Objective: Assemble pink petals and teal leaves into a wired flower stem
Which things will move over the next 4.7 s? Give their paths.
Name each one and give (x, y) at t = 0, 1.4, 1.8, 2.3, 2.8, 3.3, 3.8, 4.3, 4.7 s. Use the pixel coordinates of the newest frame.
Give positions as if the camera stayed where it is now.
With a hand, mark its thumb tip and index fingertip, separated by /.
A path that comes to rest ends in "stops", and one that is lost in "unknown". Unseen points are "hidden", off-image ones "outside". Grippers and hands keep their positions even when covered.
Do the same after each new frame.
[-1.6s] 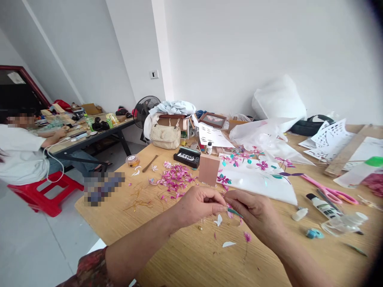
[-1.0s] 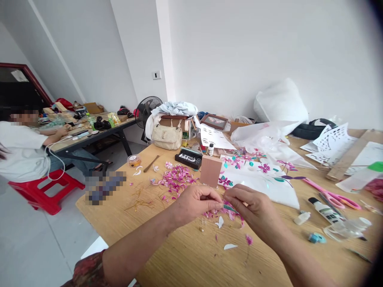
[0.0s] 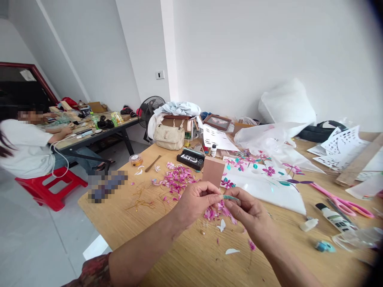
teal thread-wrapped leaf on wire: (229, 199) (228, 202) (235, 212) (236, 221) (229, 208) (231, 206) (231, 204) (231, 207) (235, 217)
left hand: (225, 198)/(222, 200) (224, 202)/(222, 205) (228, 211)/(227, 214) (228, 216)/(230, 222) (224, 208)/(229, 214) (226, 205)/(228, 211) (225, 203)/(226, 207) (224, 205)/(224, 209) (228, 215)/(227, 218)
right hand: (224, 200)/(223, 202) (225, 211)/(220, 218) (233, 207)/(227, 214) (235, 206)/(228, 214) (236, 214)/(231, 223) (233, 218)/(227, 226) (229, 217)/(223, 221) (231, 216)/(225, 220) (237, 205)/(231, 211)

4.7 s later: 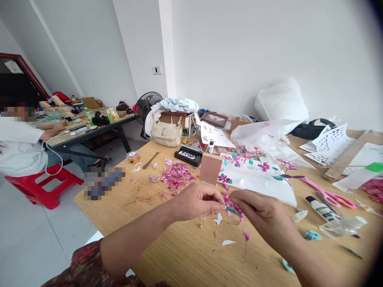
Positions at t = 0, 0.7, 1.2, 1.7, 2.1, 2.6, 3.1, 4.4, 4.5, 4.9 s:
teal thread-wrapped leaf on wire: (232, 210) (225, 201) (225, 202) (225, 205) (229, 212) (226, 211) (224, 203) (227, 205) (223, 199) (227, 204)
left hand: (226, 208)/(225, 211) (219, 200)/(218, 203) (219, 200)/(217, 203) (217, 203)/(217, 206) (220, 208)/(222, 212) (221, 208)/(222, 212) (220, 203)/(220, 208) (220, 203)/(219, 206) (217, 199)/(216, 202) (220, 204)/(218, 207)
right hand: (234, 199)/(228, 205) (227, 210)/(222, 218) (225, 204)/(219, 209) (230, 203)/(223, 208) (234, 202)/(227, 209) (233, 208)/(226, 215) (229, 211)/(222, 219) (226, 201)/(221, 208) (224, 209)/(219, 217) (227, 200)/(221, 207)

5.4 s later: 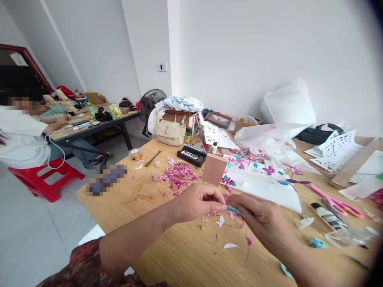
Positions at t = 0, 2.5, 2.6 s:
teal thread-wrapped leaf on wire: (233, 210) (191, 158) (184, 152)
left hand: (227, 208)/(225, 211) (187, 163)/(185, 163) (182, 159)/(180, 158)

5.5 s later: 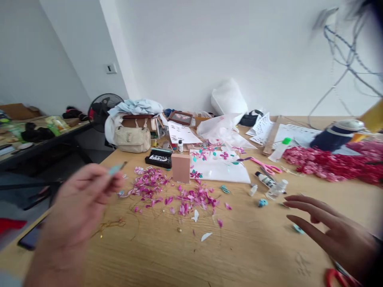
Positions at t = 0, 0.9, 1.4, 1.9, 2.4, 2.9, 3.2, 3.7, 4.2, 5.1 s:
teal thread-wrapped leaf on wire: hidden (194, 184) (209, 178) (222, 171) (219, 173) (223, 171) (222, 173) (221, 174) (229, 172) (206, 174)
right hand: (288, 217)/(280, 206) (191, 188)/(195, 184) (205, 177)/(206, 183) (218, 171)/(218, 175) (217, 173)/(216, 180) (219, 170)/(220, 177) (216, 172)/(216, 179) (217, 176)/(216, 182) (225, 174)/(226, 177) (204, 184)/(205, 194)

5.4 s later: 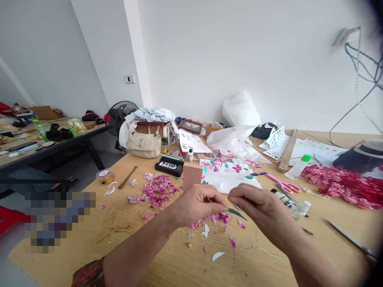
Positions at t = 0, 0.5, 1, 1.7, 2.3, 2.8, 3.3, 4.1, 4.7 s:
teal thread-wrapped leaf on wire: (236, 213) (230, 202) (235, 209) (231, 204) (235, 216) (236, 214) (240, 216) (235, 223) (236, 230)
left hand: (229, 209)/(229, 213) (220, 200)/(223, 207) (226, 207)/(227, 211) (222, 202)/(225, 211) (227, 212)/(230, 222) (226, 212)/(227, 221) (232, 215)/(231, 221) (231, 220)/(233, 230) (233, 227)/(235, 239)
right hand: (229, 199)/(231, 209) (228, 218)/(235, 235) (227, 209)/(226, 218) (229, 221)/(224, 229) (233, 225)/(230, 238) (231, 227)/(229, 240) (233, 222)/(230, 232) (241, 230)/(237, 238) (243, 237)/(238, 249)

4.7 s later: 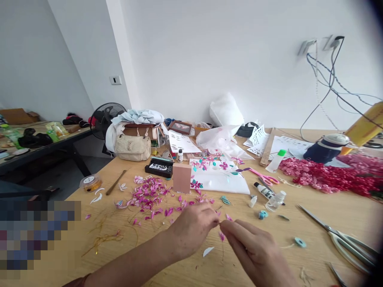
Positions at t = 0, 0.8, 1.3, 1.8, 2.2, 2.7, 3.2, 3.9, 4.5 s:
teal thread-wrapped leaf on wire: (220, 222) (233, 225) (231, 230) (222, 210) (220, 211) (220, 210) (222, 209) (219, 213) (221, 210)
left hand: (218, 221)/(220, 231) (223, 223)/(223, 230) (224, 228)/(223, 237) (212, 212)/(215, 219) (209, 213)/(212, 219) (208, 211)/(213, 217) (212, 211)/(217, 215) (215, 212)/(218, 219) (213, 208)/(215, 215)
right hand: (226, 229)/(223, 241) (225, 222)/(223, 233) (225, 222)/(227, 235) (217, 212)/(214, 219) (212, 214)/(213, 216) (214, 212)/(215, 213) (217, 211)/(217, 214) (222, 218)/(217, 222) (220, 229)/(216, 234)

